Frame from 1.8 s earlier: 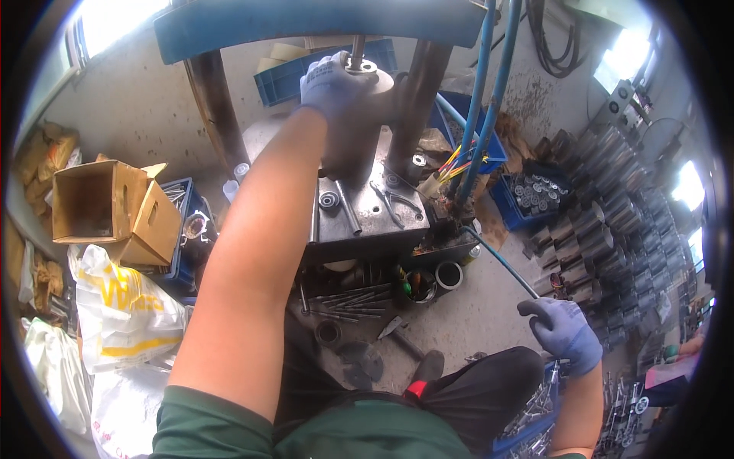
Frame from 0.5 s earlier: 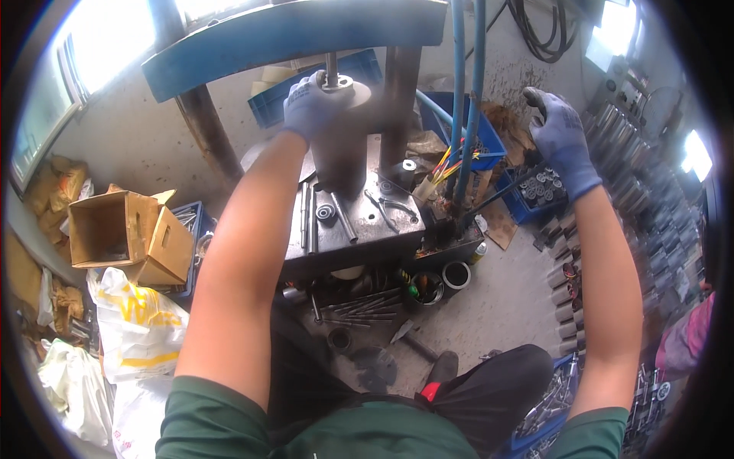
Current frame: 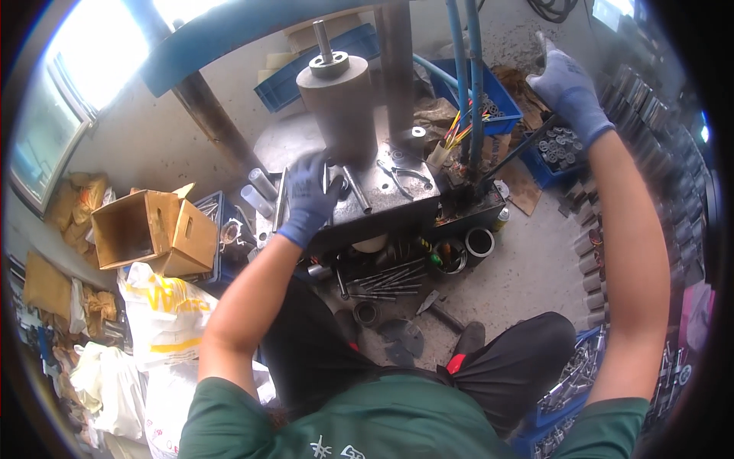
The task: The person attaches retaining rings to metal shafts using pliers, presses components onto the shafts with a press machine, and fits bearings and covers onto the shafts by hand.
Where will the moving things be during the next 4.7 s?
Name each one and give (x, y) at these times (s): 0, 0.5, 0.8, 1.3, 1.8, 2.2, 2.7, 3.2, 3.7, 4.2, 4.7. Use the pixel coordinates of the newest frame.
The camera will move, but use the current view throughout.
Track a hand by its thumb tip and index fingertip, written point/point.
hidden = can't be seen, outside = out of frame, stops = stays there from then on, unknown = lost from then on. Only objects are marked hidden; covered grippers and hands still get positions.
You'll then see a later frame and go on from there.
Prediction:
large ball bearing: (340, 185) (342, 184) (334, 182) (316, 167) (345, 177) (362, 185) (386, 197) (353, 180) (344, 155) (308, 16) (316, 17)
blue press lever with ball knob: (518, 149) (523, 154) (526, 170) (546, 217) (546, 217) (546, 217) (541, 199) (534, 179) (525, 153) (523, 155) (522, 174)
left hand: (338, 175)/(329, 150) (345, 189)/(341, 168) (344, 184)/(338, 163) (328, 170)/(317, 157) (350, 192)/(349, 173) (402, 255)/(407, 245) (386, 211)/(393, 206) (357, 198)/(358, 188) (346, 165)/(345, 160) (311, 23)/(309, 17) (329, 22)/(323, 21)
right hand: (536, 72)/(540, 32) (548, 86)/(545, 58) (561, 118)/(558, 87) (490, 257)/(494, 216) (393, 244)/(381, 235) (407, 234)/(395, 224) (529, 230)/(532, 194) (570, 144)/(568, 138) (538, 77)/(544, 46) (530, 85)/(542, 40) (544, 126)/(553, 79)

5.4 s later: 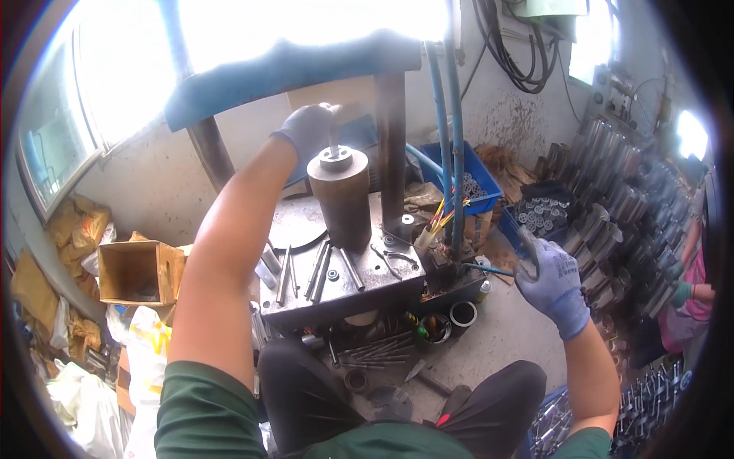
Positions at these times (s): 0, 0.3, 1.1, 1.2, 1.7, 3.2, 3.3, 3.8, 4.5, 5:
blue press lever with ball knob: (495, 271) (493, 271) (491, 274) (495, 276) (489, 277) (494, 295) (493, 296) (492, 294) (492, 295) (487, 288)
left hand: (323, 127)/(335, 110) (335, 113)/(339, 113) (336, 107)/(330, 115) (334, 102)/(328, 111) (333, 183)/(330, 176) (343, 280)/(335, 267) (347, 282)/(340, 275) (373, 314)/(376, 295) (379, 340)/(387, 315) (375, 340)/(382, 316)
right hand: (520, 266)/(525, 228) (516, 280)/(520, 245) (511, 293)/(509, 257) (513, 292)/(512, 256) (528, 288)/(520, 274) (514, 343)/(527, 340) (512, 344)/(525, 342) (515, 340)/(523, 336) (520, 343)/(519, 337) (526, 327)/(520, 314)

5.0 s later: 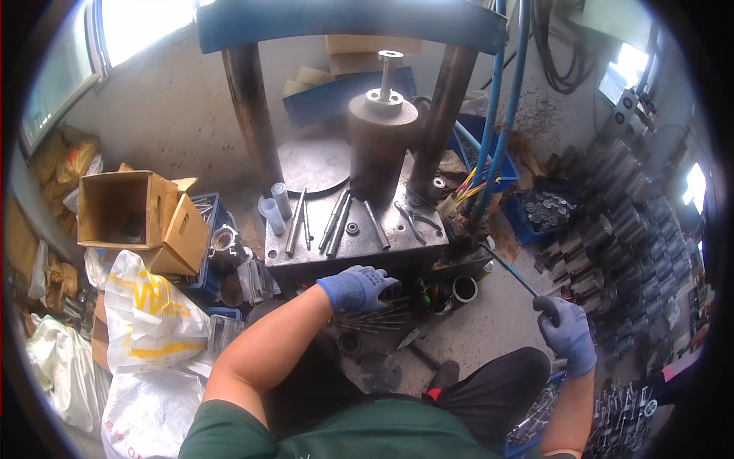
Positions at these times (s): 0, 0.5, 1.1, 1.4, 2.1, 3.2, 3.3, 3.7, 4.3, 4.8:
steel rotor shaft: (384, 100) (384, 100) (362, 98) (346, 92) (339, 79) (440, 262) (438, 258) (452, 276) (471, 278) (484, 288)
large ball bearing: (391, 55) (391, 55) (375, 64) (356, 60) hidden (427, 258) (425, 253) (430, 272) (435, 262) (438, 279)
blue press lever with ball knob: (512, 272) (522, 264) (530, 244) hidden hidden (536, 269) stops
left hand: (388, 307)/(396, 282) (401, 223)/(412, 189) (371, 54)/(374, 63) (350, 46)/(352, 56) (361, 40)/(365, 39) (399, 238)/(412, 226) (403, 245)/(410, 232) (414, 273)/(412, 266) (422, 243)/(437, 253) (437, 261)/(448, 267)
right hand: (544, 318)/(540, 304) (554, 276)/(556, 260) (565, 228)/(572, 213) (541, 143)/(543, 142) (524, 143)/(529, 141) (473, 253)/(448, 249) (473, 255)/(452, 249) (474, 262)/(459, 260) (486, 265)/(476, 262) (491, 277)/(487, 263)

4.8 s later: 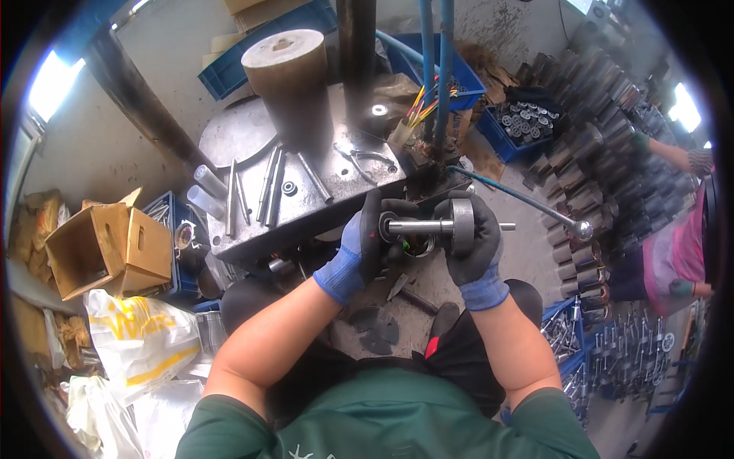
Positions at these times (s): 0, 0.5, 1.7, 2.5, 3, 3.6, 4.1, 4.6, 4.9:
steel rotor shaft: (454, 226) (454, 232) (448, 250) (435, 248) (457, 227) (442, 242) (408, 182) (373, 150) (366, 154)
large ball bearing: (388, 227) (390, 228) (385, 242) (375, 240) (429, 211) (397, 211) (365, 211) (365, 180) (357, 186)
left hand: (388, 203)/(408, 206) (380, 189)/(412, 218) (401, 225)/(404, 236) (385, 222)/(388, 233) (397, 205)/(415, 208) (415, 215)/(427, 192) (343, 184)/(345, 164) (333, 195)/(329, 180) (337, 198)/(329, 181)
right hand: (461, 211)/(452, 194) (461, 216)/(456, 198) (464, 232)/(446, 217) (440, 242)/(444, 217) (430, 235)/(430, 215) (424, 247)/(428, 223) (404, 160)/(398, 149) (360, 132)/(368, 129) (353, 137)/(356, 136)

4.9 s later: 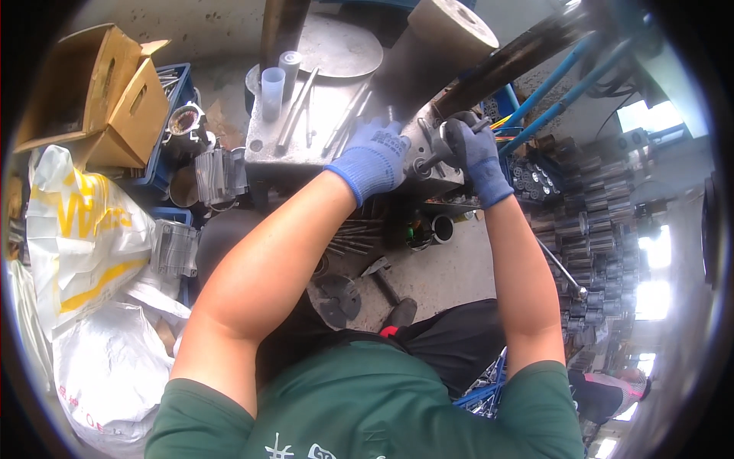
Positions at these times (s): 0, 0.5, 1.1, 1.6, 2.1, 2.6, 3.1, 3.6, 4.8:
steel rotor shaft: (447, 147) (440, 143) (458, 142) (448, 150) (432, 140) (432, 140) (431, 135) (499, 216) (494, 288)
large ball bearing: (421, 168) (415, 162) (430, 158) (425, 167) (413, 161) (413, 162) (411, 157) (482, 206) (494, 288)
left hand: (403, 170)/(399, 149) (400, 165)/(393, 141) (413, 166)/(409, 140) (415, 159)/(419, 134) (418, 126)/(415, 119) (416, 122)/(413, 116) (422, 118)/(419, 105) (473, 204)/(484, 158) (502, 307)/(529, 252)
right hand: (446, 127)/(446, 126) (450, 121)/(447, 123) (457, 125)/(452, 123) (452, 132)/(447, 132) (439, 121)/(438, 124) (438, 121)/(435, 124) (438, 116)/(436, 123) (469, 215)/(491, 192) (457, 270)/(445, 247)

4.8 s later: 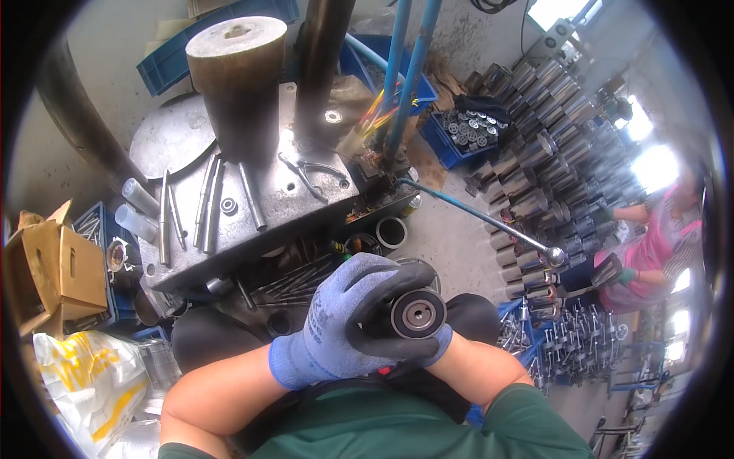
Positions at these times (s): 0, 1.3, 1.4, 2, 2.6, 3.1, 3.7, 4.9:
steel rotor shaft: (417, 314) (402, 263) (395, 263) (303, 212) outside outside outside outside
large ball bearing: (417, 314) hidden hidden hidden (226, 41) (235, 34) (237, 35) (214, 42)
blue press lever with ball knob: (482, 213) (482, 213) (482, 213) (482, 213) (482, 213) (482, 213) (482, 213) (464, 204)
left hand: (424, 343)/(424, 269) (368, 287)/(381, 233) (373, 292)/(385, 236) (341, 246)/(298, 177) outside outside (246, 10)/outside (204, 20)/(208, 22)
right hand: (373, 304)/(357, 280) (409, 244)/(399, 228) (403, 243)/(395, 228) (388, 290)/(394, 236) (340, 297)/(341, 243) (334, 304)/(329, 255) (334, 308)/(327, 264) (486, 261)/(477, 242)

